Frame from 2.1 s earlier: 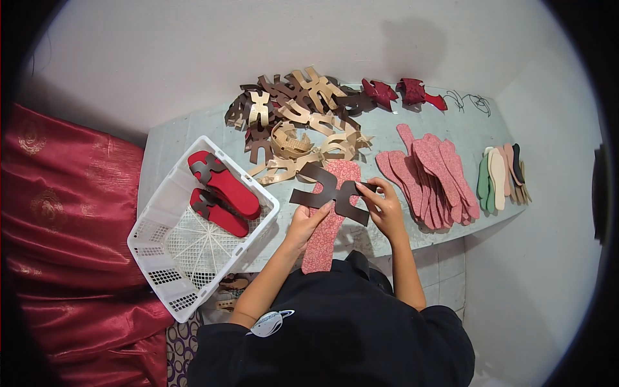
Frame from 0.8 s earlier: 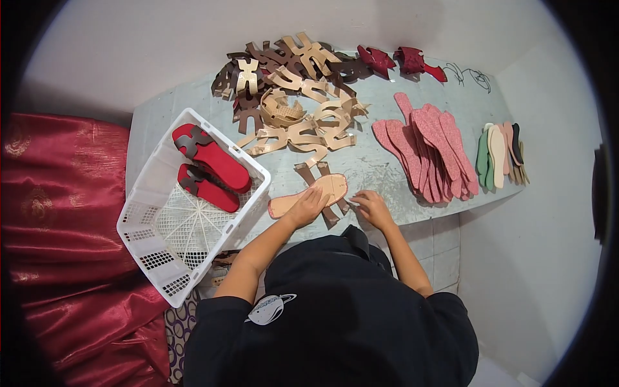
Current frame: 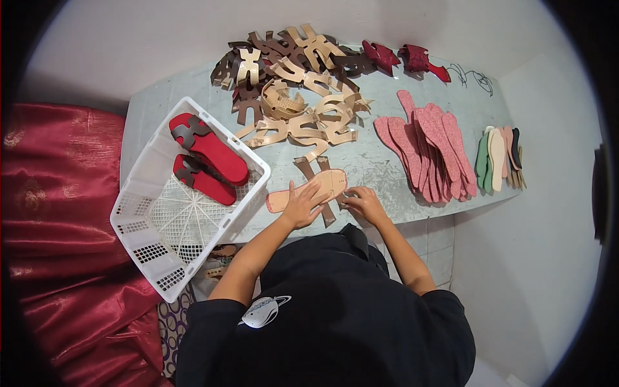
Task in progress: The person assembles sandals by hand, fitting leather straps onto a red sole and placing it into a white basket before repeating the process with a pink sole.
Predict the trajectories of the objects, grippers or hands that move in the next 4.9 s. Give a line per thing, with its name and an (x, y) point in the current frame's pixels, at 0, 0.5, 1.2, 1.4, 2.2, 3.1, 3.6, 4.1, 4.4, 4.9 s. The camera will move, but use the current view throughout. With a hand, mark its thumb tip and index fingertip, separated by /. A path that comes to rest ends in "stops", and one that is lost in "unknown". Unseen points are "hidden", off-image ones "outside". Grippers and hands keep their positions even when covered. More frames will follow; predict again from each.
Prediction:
left hand: (320, 209)/(328, 194) (320, 208)/(329, 194) (317, 212)/(329, 195) (317, 212)/(329, 195) (325, 206)/(326, 184) (315, 200)/(325, 181) (318, 198)/(334, 185) (325, 168)/(321, 148) (327, 177)/(325, 152) (328, 166)/(329, 162)
right hand: (348, 208)/(345, 202) (338, 191)/(338, 187) (336, 188)/(335, 186) (335, 188)/(338, 179) (335, 189)/(359, 169) unknown

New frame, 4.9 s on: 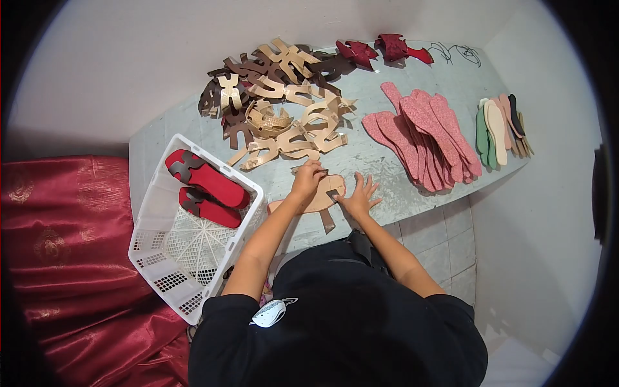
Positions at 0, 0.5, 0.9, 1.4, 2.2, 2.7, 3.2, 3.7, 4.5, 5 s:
left hand: (322, 174)/(322, 171) (326, 187)/(328, 182) (326, 189)/(329, 184) (326, 191)/(329, 184) (322, 201)/(328, 188) (318, 220)/(318, 197) (325, 227)/(322, 201) (322, 213)/(320, 209) (319, 198)/(314, 197) (319, 201)/(312, 196)

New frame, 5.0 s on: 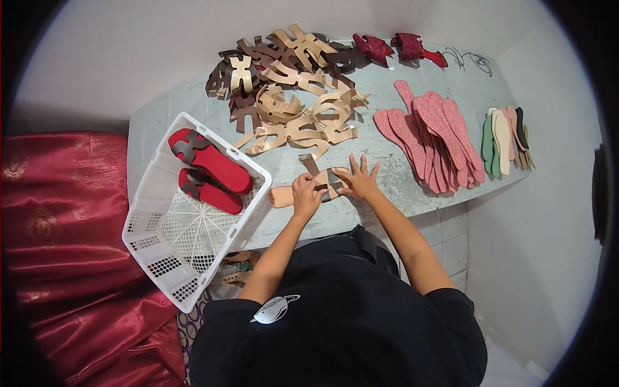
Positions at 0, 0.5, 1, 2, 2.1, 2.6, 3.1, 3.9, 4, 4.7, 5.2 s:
left hand: (325, 192)/(319, 186) (326, 192)/(318, 181) (326, 189)/(298, 164) (324, 191)/(311, 172) (324, 192)/(311, 174) (327, 190)/(315, 171) (326, 191)/(321, 171) (322, 192)/(325, 178) (322, 192)/(325, 180) (325, 192)/(324, 189) (322, 194)/(325, 187)

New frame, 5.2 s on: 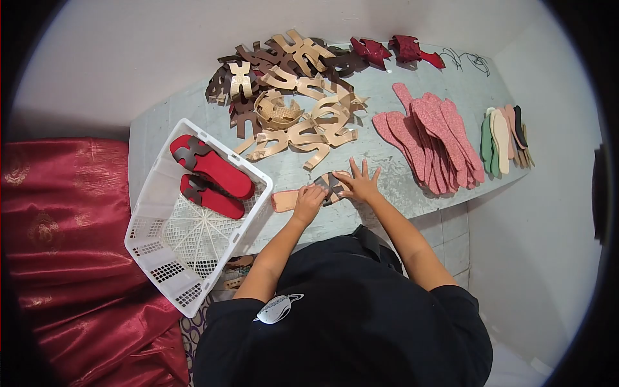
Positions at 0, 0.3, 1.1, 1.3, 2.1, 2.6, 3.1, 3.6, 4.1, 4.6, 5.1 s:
pink patterned sole: (310, 193) (310, 194) (311, 194) (311, 194) (312, 194) (311, 193) (311, 194) (311, 194) (312, 193) (314, 185) (327, 183)
dark brown H-shaped strap: (327, 189) (327, 188) (328, 188) (328, 187) (328, 188) (328, 187) (327, 187) (328, 187) (329, 182) (334, 176) (329, 161)
left hand: (323, 198)/(326, 191) (323, 200)/(326, 191) (331, 208)/(328, 192) (332, 208)/(327, 192) (331, 208)/(333, 188) (331, 207)/(334, 190) (331, 207)/(334, 189) (335, 202)/(336, 188) (337, 195)/(337, 183) (333, 179)/(331, 170) (325, 165)/(325, 156)

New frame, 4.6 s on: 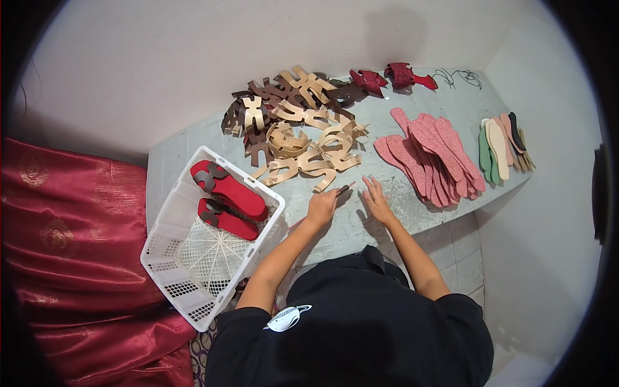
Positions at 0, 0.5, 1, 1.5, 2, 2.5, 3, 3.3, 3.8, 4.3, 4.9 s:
pink patterned sole: (322, 205) (334, 199) (306, 198) (238, 216) (211, 224) (223, 221) (223, 219) stops
dark brown H-shaped strap: (340, 195) (335, 179) (301, 181) (225, 200) (195, 215) (207, 213) (207, 209) (213, 209) stops
left hand: (339, 198)/(338, 191) (330, 183)/(330, 175) (294, 187)/(292, 178) (219, 208)/(214, 200) (193, 219)/(192, 217) (206, 217)/(205, 216) (206, 213)/(204, 212) (212, 213)/(210, 215) (213, 212)/(203, 215) (199, 212)/(191, 219) (203, 211)/(205, 211)
right hand: (362, 193)/(363, 179) (348, 183)/(347, 175) (311, 184)/(310, 172) (233, 201)/(229, 190) (216, 207)/(212, 200) (230, 214)/(226, 209) (234, 213)/(231, 211) (237, 216)/(234, 213) (238, 215)/(235, 212) (241, 208)/(237, 205) (246, 205)/(243, 203)

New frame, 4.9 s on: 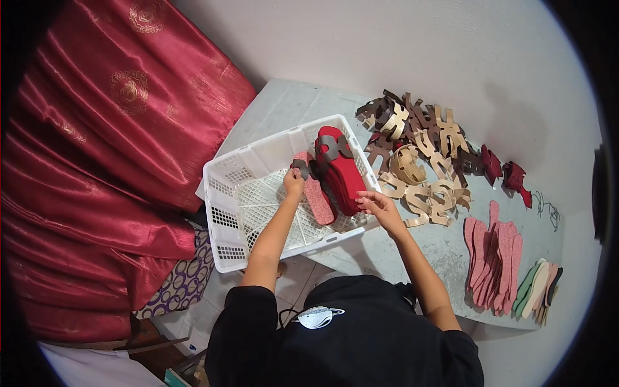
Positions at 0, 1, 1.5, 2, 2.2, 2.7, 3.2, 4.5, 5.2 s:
pink patterned sole: hidden hidden hidden (512, 264) (512, 264) (510, 261) (465, 213) (442, 210) (429, 204)
left hand: (298, 168)/(298, 169) (297, 170)/(278, 170) (425, 202)/(425, 180) (459, 258)/(463, 241) (472, 263)/(476, 251) (468, 251)/(467, 245) (457, 216)/(459, 213) (437, 218)/(438, 206) (427, 206)/(429, 198)
right hand: (364, 200)/(359, 194) (372, 195)/(366, 189) (445, 222)/(442, 215) (484, 285)/(484, 281) (500, 290)/(500, 290) (497, 287)/(498, 281) (447, 259)/(459, 246) (458, 189)/(462, 182) (475, 175)/(476, 175)

